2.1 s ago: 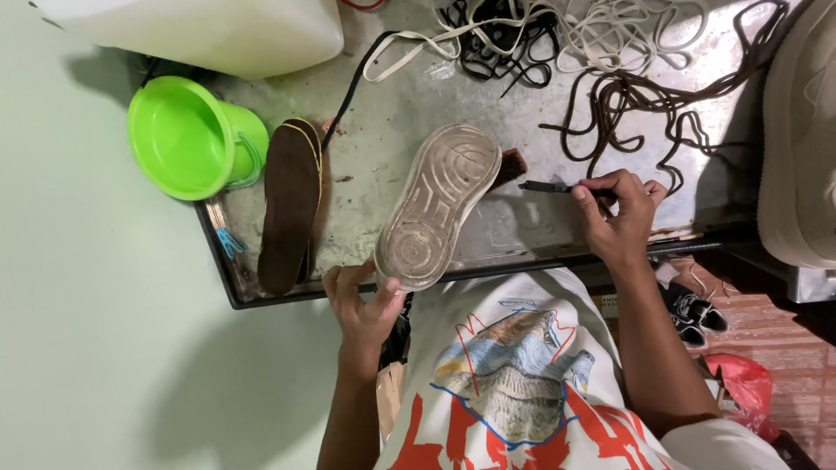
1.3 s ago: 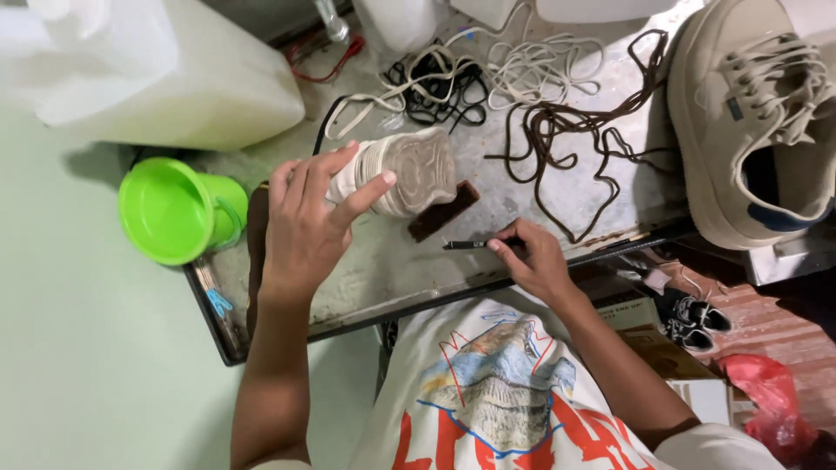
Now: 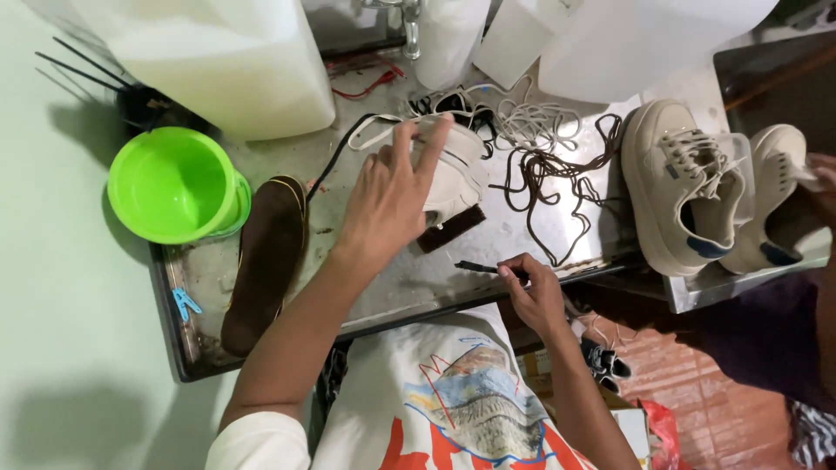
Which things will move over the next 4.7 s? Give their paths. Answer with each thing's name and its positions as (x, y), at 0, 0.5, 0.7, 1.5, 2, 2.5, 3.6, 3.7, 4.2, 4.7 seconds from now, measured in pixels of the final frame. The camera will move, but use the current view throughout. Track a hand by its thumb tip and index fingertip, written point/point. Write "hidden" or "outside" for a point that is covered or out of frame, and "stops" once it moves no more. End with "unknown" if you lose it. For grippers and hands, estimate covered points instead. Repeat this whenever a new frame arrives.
white sneaker with black stripe: (441, 172) (391, 182) (406, 181) (392, 199) (435, 178) (430, 199) (399, 208) (395, 205) (388, 197) (376, 206)
small black toothbrush-style brush: (491, 269) (483, 248) (485, 237) (505, 203) (508, 209) (471, 204) (419, 193) (429, 200) (429, 203) (440, 217)
left hand: (402, 192)/(446, 121) (354, 197)/(372, 143) (394, 189)/(413, 182) (445, 186)/(461, 190) (414, 209)/(432, 199) (431, 226)/(443, 211) (384, 214)/(406, 209) (371, 220)/(393, 214) (366, 214)/(374, 214) (339, 250)/(335, 222)
right hand: (499, 264)/(501, 267) (494, 259)/(489, 246) (490, 245)/(484, 232) (516, 219)/(512, 204) (517, 228)/(517, 209) (485, 218)/(475, 209) (437, 209)/(425, 192) (442, 213)/(432, 196) (440, 212)/(431, 199) (451, 231)/(442, 217)

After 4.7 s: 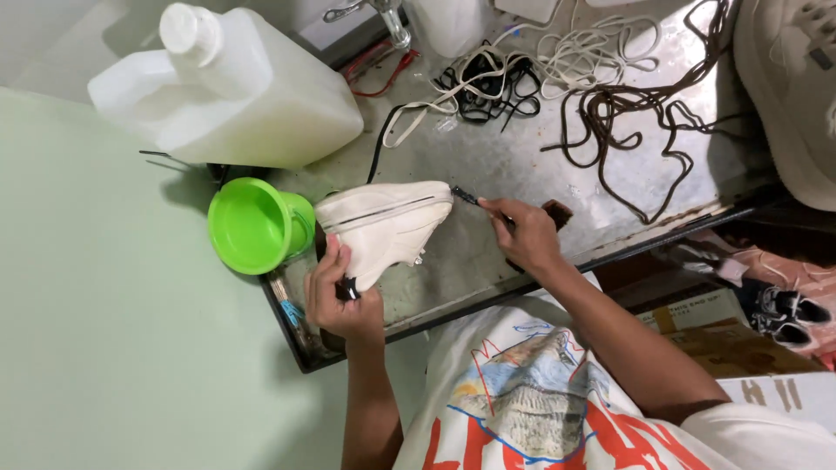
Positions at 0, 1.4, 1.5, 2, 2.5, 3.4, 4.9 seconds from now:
small black toothbrush-style brush: (481, 204) (415, 210) (425, 208) (430, 205) (448, 207) (437, 230) (425, 221)
left hand: (344, 286)/(351, 250) (344, 258)/(343, 255) (345, 261)/(341, 260) (338, 261)/(337, 260) (335, 255)/(327, 257) (349, 244)/(349, 246) (333, 251)/(340, 249)
right hand: (496, 215)/(482, 203) (424, 216)/(411, 202) (437, 212)/(422, 199) (441, 211)/(430, 202) (460, 216)/(446, 201) (451, 238)/(434, 226) (438, 232)/(420, 220)

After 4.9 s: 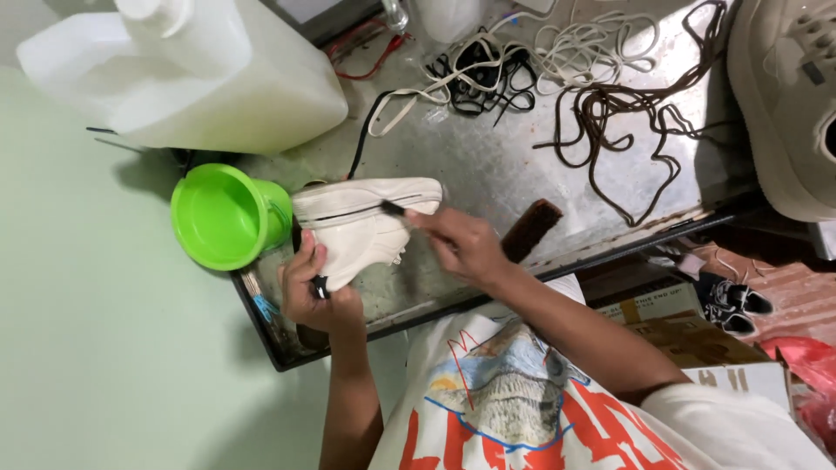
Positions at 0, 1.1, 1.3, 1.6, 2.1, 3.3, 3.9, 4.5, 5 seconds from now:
white sneaker with black stripe: (363, 225) (351, 247) (353, 244) (355, 231) (369, 200) (461, 206) (459, 194) (454, 190) (455, 188)
small black toothbrush-style brush: (415, 218) (461, 211) (439, 250) (411, 255) (415, 239) (553, 165) (505, 266) (508, 231) (505, 228)
left hand: (318, 250)/(325, 247) (339, 307)/(302, 301) (347, 307)/(309, 305) (354, 286)/(322, 285) (370, 250)/(324, 233) (432, 195)/(427, 200) (457, 192)/(424, 173) (451, 192)/(418, 174) (451, 191)/(418, 177)
right hand: (428, 229)/(411, 217) (467, 216)/(472, 210) (437, 262)/(443, 244) (407, 265)/(414, 239) (418, 234)/(425, 223) (541, 181)/(539, 170) (489, 281)/(504, 261) (493, 252)/(508, 236) (495, 247)/(508, 230)

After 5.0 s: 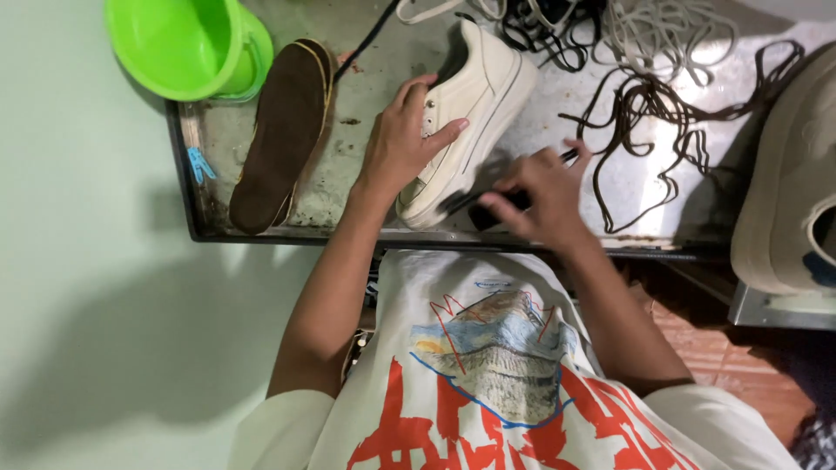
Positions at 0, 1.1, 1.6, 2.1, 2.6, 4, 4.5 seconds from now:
small black toothbrush-style brush: (502, 184) (477, 208) (465, 218) (500, 197) (497, 196) (523, 130) (517, 135)
left hand: (464, 121)/(433, 91) (481, 125)/(444, 86) (483, 123)/(444, 92) (484, 121)/(440, 78) (480, 123)/(442, 88) (471, 124)/(437, 87) (468, 128)/(437, 90)
right hand: (484, 199)/(502, 188) (457, 220)/(474, 217) (447, 224)/(470, 222) (481, 206)/(508, 198) (479, 201)/(503, 199) (509, 136)/(532, 127) (503, 146)/(514, 136)

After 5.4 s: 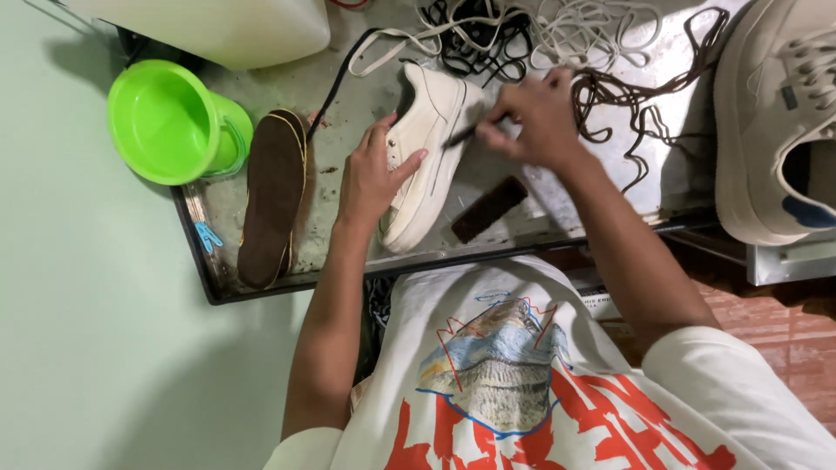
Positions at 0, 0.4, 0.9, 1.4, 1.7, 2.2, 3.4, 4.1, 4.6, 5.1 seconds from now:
small black toothbrush-style brush: (490, 123) (485, 133) (474, 167) (496, 137) (486, 144) (516, 96) (510, 86) (508, 76) (517, 67) (525, 63)
right hand: (478, 129)/(497, 116) (475, 138)/(492, 125) (462, 178)/(474, 160) (487, 144)/(502, 132) (473, 150)/(488, 138) (512, 98)/(527, 94) (509, 96)/(504, 91) (493, 106)/(495, 93) (499, 91)/(500, 82) (500, 89)/(507, 85)

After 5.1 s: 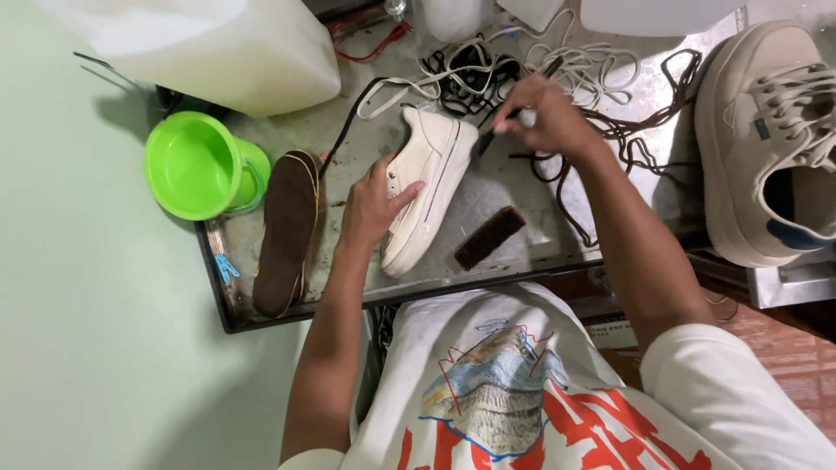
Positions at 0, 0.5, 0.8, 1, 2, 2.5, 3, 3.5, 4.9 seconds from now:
small black toothbrush-style brush: (515, 104) (511, 122) (513, 124) (514, 123) (496, 152) (491, 163) (494, 157) (477, 178) (482, 190)
right hand: (494, 128)/(500, 124) (491, 135)/(497, 128) (487, 146)/(491, 140) (493, 134)/(498, 131) (473, 171)/(478, 164) (464, 181)/(469, 178) (463, 173)/(470, 172) (451, 199)/(458, 195) (463, 203)/(467, 199)

